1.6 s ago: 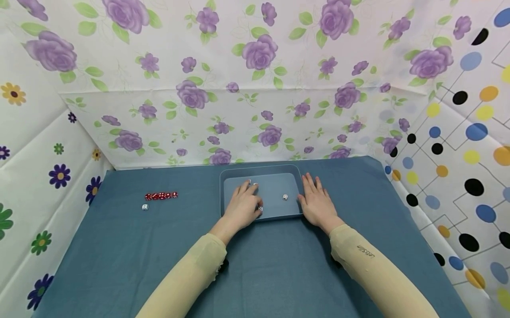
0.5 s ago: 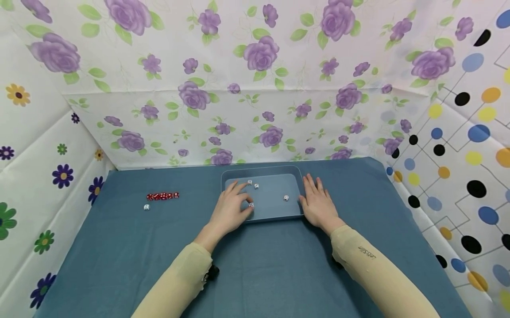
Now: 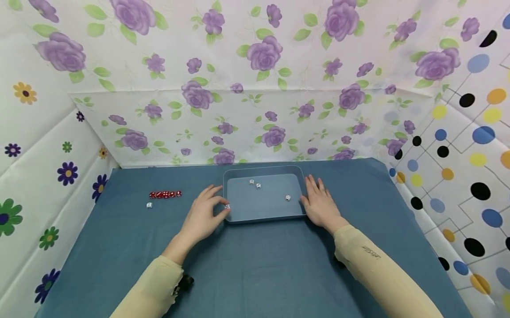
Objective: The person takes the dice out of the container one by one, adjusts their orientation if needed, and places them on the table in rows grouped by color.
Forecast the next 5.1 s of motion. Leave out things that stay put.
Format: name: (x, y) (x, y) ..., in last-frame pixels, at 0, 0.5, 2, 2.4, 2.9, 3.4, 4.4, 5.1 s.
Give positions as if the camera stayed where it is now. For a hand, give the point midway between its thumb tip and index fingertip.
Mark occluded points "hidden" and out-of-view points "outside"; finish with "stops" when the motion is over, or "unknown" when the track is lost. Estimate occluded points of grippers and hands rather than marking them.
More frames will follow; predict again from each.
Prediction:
white die: (227, 206) (192, 206) (156, 204) stops
left hand: (227, 207) (192, 206) (157, 204) (157, 204) (158, 204) (157, 203) (204, 192) (270, 196)

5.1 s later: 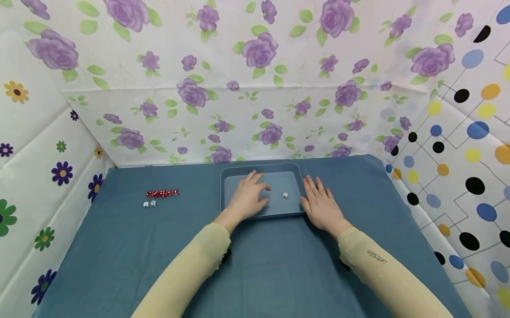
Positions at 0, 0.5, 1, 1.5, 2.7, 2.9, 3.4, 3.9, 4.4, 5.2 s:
white die: (285, 195) (285, 195) (286, 195) hidden (267, 194) (255, 195) (232, 199) (191, 200) (164, 202) (159, 204)
left hand: (267, 194) (283, 194) (283, 193) (282, 192) (265, 195) (255, 196) (231, 200) (193, 200) (165, 201) (161, 202)

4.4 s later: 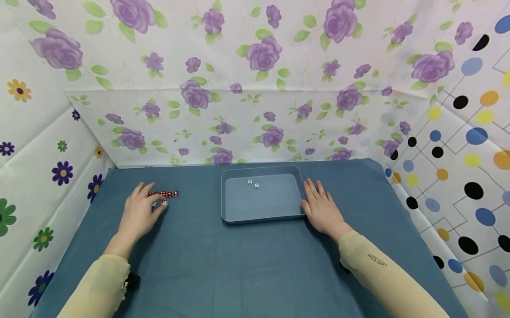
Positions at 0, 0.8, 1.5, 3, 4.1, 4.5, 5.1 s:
left hand: (166, 203) (161, 203) (161, 203) (210, 190) (255, 184) stops

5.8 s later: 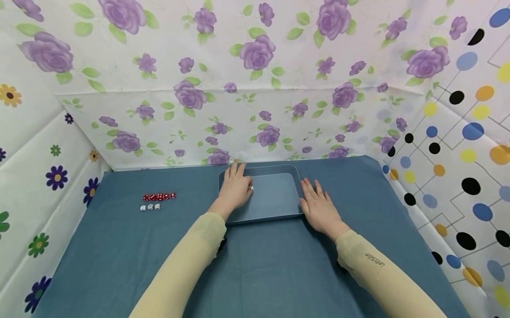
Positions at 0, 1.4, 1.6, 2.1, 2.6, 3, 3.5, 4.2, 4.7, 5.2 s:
white die: (251, 188) (186, 201) (173, 202) (163, 204) stops
left hand: (249, 188) (186, 202) (174, 202) (164, 204) (165, 205) (165, 204) (164, 202) (188, 195) (223, 189) (244, 182)

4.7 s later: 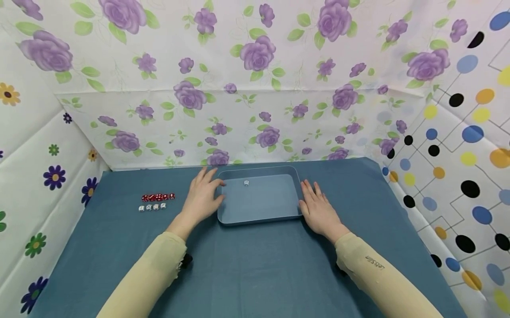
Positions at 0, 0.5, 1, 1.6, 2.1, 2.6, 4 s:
white die: (246, 183) (246, 183) hidden hidden (238, 183) (225, 183) hidden
left hand: (223, 190) (244, 183) (244, 183) (242, 186) (236, 184) (223, 185) unknown

